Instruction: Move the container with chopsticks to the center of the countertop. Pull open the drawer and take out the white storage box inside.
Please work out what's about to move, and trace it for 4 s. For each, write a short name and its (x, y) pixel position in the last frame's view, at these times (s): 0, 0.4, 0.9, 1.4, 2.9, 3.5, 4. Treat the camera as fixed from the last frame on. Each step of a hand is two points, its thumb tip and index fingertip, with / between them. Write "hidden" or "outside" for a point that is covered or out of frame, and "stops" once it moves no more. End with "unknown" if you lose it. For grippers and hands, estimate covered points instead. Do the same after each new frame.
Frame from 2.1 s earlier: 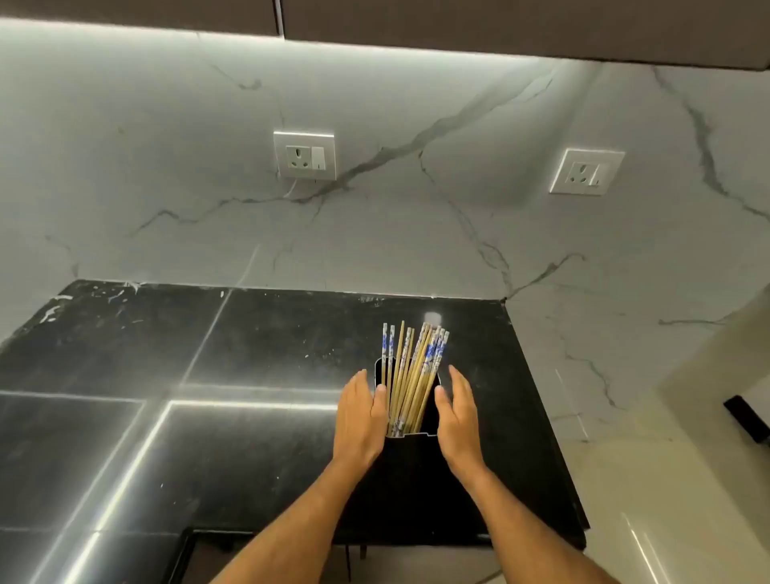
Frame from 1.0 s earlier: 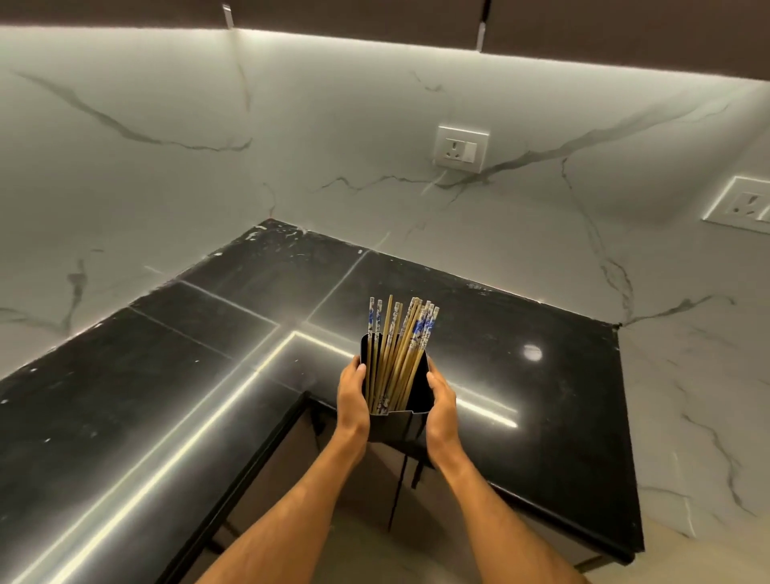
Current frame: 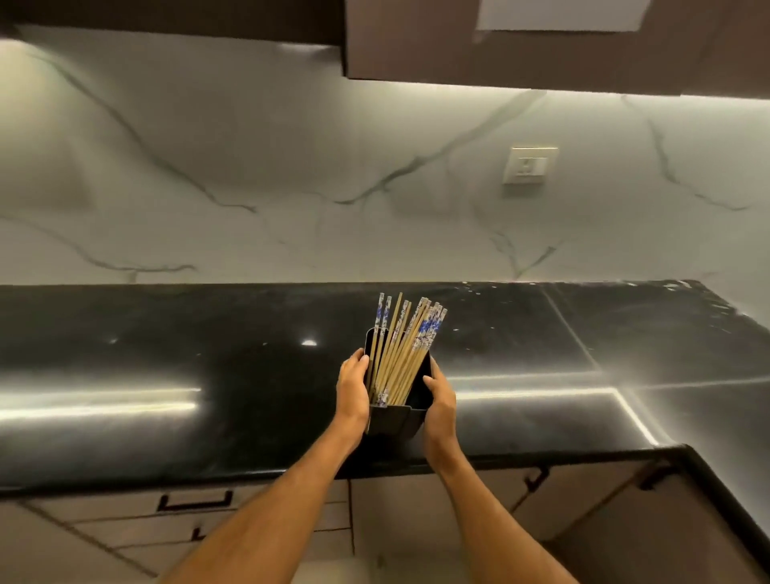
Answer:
black chopstick container: (396, 403) (279, 408) (184, 400) (188, 382) (174, 377) stops
left hand: (365, 355)/(374, 350) (235, 367)/(251, 361) (145, 359)/(167, 358) (154, 342)/(173, 340) (92, 539)/(100, 495) (176, 518)/(188, 502) (181, 518)/(189, 506)
right hand: (427, 377)/(413, 352) (303, 375)/(293, 353) (196, 368)/(187, 348) (199, 351)/(196, 334) (161, 527)/(187, 489) (196, 519)/(198, 498) (206, 519)/(208, 514)

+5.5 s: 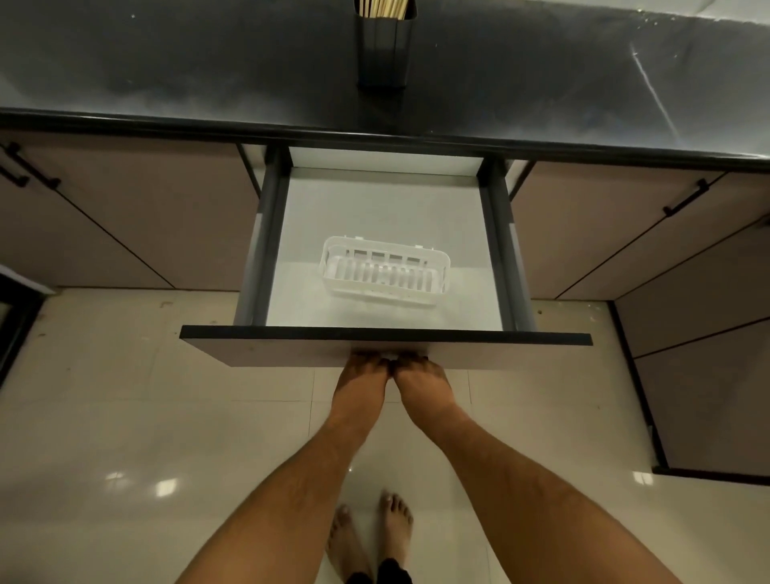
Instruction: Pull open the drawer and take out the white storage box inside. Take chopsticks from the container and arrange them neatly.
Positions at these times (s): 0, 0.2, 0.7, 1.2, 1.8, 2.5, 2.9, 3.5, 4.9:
left hand: (392, 363)/(393, 356) (388, 381)/(390, 362) (395, 375)/(396, 353) (369, 283)/(361, 258) (332, 253)/(330, 248) (335, 272)/(329, 269) (343, 209)/(337, 194) outside outside
right hand: (402, 377)/(392, 360) (406, 380)/(391, 363) (417, 368)/(410, 353) (427, 296)/(432, 271) (451, 272)/(447, 263) (436, 275)/(439, 260) (447, 207)/(449, 187) (417, 8)/outside outside

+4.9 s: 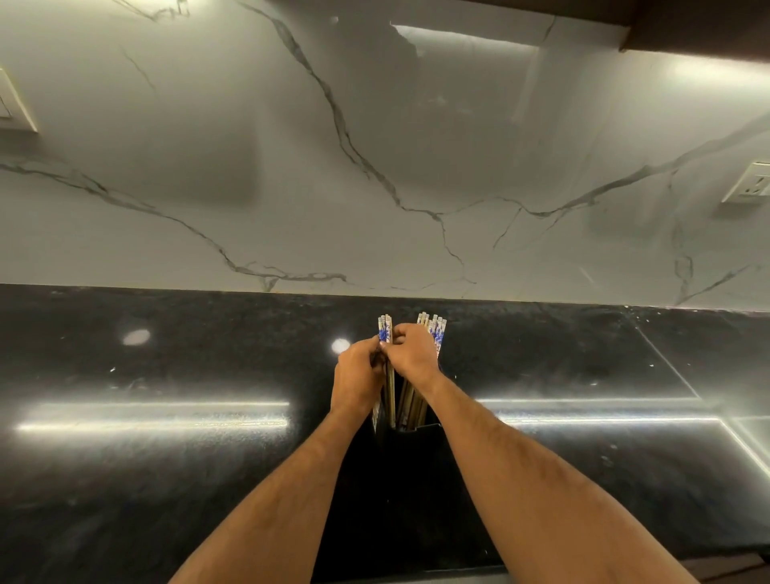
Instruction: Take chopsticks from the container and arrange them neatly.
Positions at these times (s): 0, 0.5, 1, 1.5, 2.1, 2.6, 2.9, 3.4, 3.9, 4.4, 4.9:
bundle of blue-patterned wooden chopsticks: (390, 371) (389, 368) (396, 361) (432, 349) (510, 456) (499, 471) (513, 445) (497, 454) (461, 429) (471, 399) (463, 392)
single blue-patterned wooden chopstick: hidden hidden hidden hidden hidden (673, 323) (563, 453) (554, 446) (550, 343) (489, 358) hidden
left hand: (381, 355)/(391, 349) (384, 357)/(390, 351) (384, 353)/(381, 326) (443, 340)/(452, 350) (518, 444)/(530, 449) (509, 466)/(521, 468) (528, 433)/(537, 431) (513, 441)/(525, 441) (469, 414)/(479, 406) (473, 377)/(479, 364) (464, 368)/(466, 362)
right hand: (380, 344)/(382, 345) (381, 341)/(385, 331) (389, 334)/(394, 323) (435, 294)/(439, 284) (534, 347)/(534, 350) (751, 216)/outside (569, 354)/(570, 338) (574, 353)/(586, 350) (633, 332)/(652, 324) (559, 400)/(560, 411) (525, 446)/(524, 452)

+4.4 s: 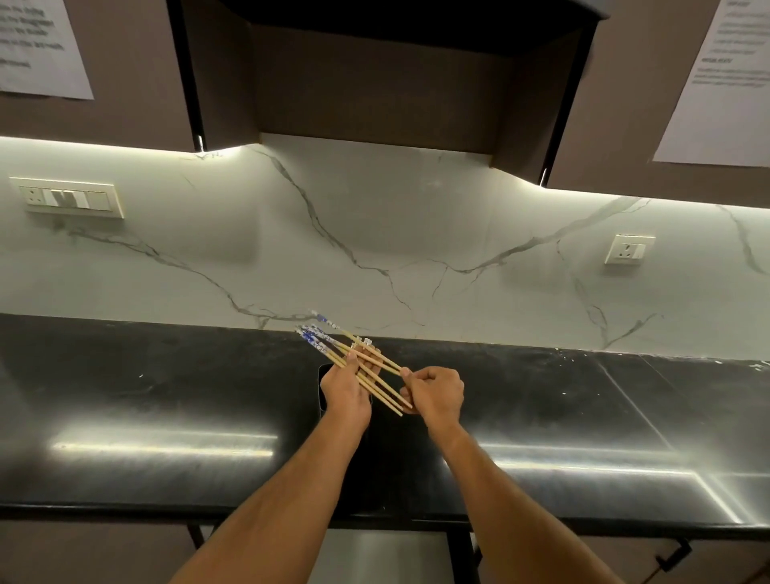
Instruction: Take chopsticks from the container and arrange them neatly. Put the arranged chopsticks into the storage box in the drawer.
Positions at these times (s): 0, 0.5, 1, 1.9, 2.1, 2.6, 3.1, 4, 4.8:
bundle of blue-patterned wooden chopsticks: (353, 371) (347, 366) (368, 350) (395, 388) (395, 395) (398, 403) (395, 412) (353, 440) (344, 570)
left hand: (356, 358)/(363, 352) (350, 353)/(356, 352) (377, 352)/(383, 347) (401, 390)/(410, 390) (401, 395)/(410, 396) (404, 406)/(414, 406) (403, 413)/(410, 412) (358, 446)/(360, 445) (327, 576)/(327, 577)
right hand: (405, 372)/(407, 380) (379, 398)/(381, 404) (420, 382)/(373, 383) (392, 348)/(390, 344) (390, 355)/(408, 313) (397, 359)/(405, 320) (400, 365)/(415, 325) (382, 392)/(407, 368) (361, 574)/(359, 574)

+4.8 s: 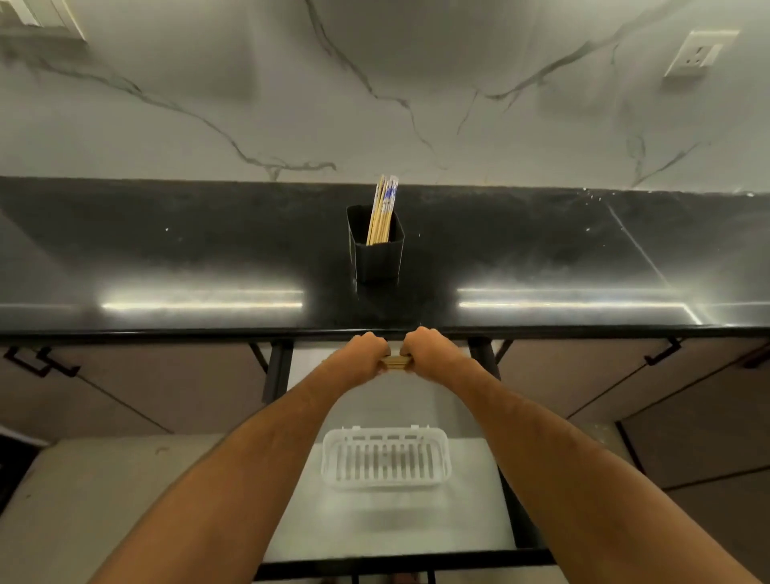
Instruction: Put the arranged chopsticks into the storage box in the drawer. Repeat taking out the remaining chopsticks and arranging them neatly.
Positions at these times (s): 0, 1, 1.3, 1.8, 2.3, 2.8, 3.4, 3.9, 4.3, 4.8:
bundle of blue-patterned wooden chopsticks: (396, 361) (386, 467) (387, 470) (386, 472) (385, 473) (385, 473) (385, 473) (385, 473) (385, 473) hidden
left hand: (381, 367)/(381, 368) (368, 465)/(370, 466) (370, 465)/(372, 467) (363, 456)/(365, 447) (365, 445)/(364, 436) (304, 445)/(310, 461) (315, 444)/(322, 461) (343, 382)/(329, 372) (373, 279)/(359, 263) (383, 205)/(377, 198)
right hand: (409, 364)/(408, 365) (402, 463)/(400, 465) (404, 464)/(401, 465) (417, 459)/(407, 458) (417, 452)/(405, 450) (461, 430)/(454, 449) (444, 429)/(440, 450) (424, 372)/(434, 369) (415, 274)/(428, 258) (401, 210)/(407, 204)

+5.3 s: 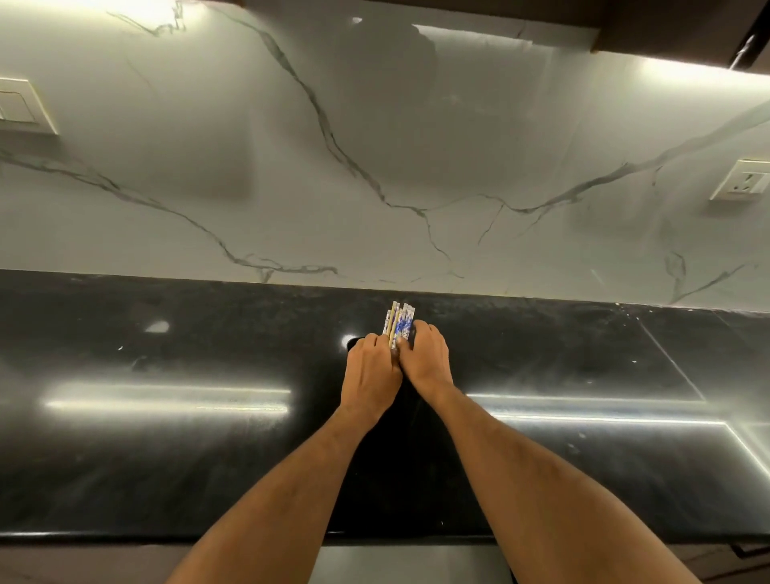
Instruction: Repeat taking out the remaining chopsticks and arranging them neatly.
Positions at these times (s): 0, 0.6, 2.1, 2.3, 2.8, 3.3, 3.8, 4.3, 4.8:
bundle of blue-patterned wooden chopsticks: (398, 334) (399, 335) (409, 307) (420, 305) (443, 339) (454, 363) (453, 373) stops
left hand: (396, 344)/(393, 347) (394, 348)/(393, 348) (404, 316)/(412, 318) (420, 315)/(431, 319) (453, 355)/(467, 362) (463, 384)/(480, 390) (467, 395)/(483, 400) (475, 399)/(492, 403) (479, 390)/(491, 391)
right hand: (402, 336)/(407, 331) (396, 332)/(405, 326) (410, 274)/(416, 270) (422, 262)/(436, 235) (458, 291)/(480, 226) (472, 317)/(491, 255) (472, 328)/(493, 261) (482, 330)/(499, 264) (481, 343)/(490, 301)

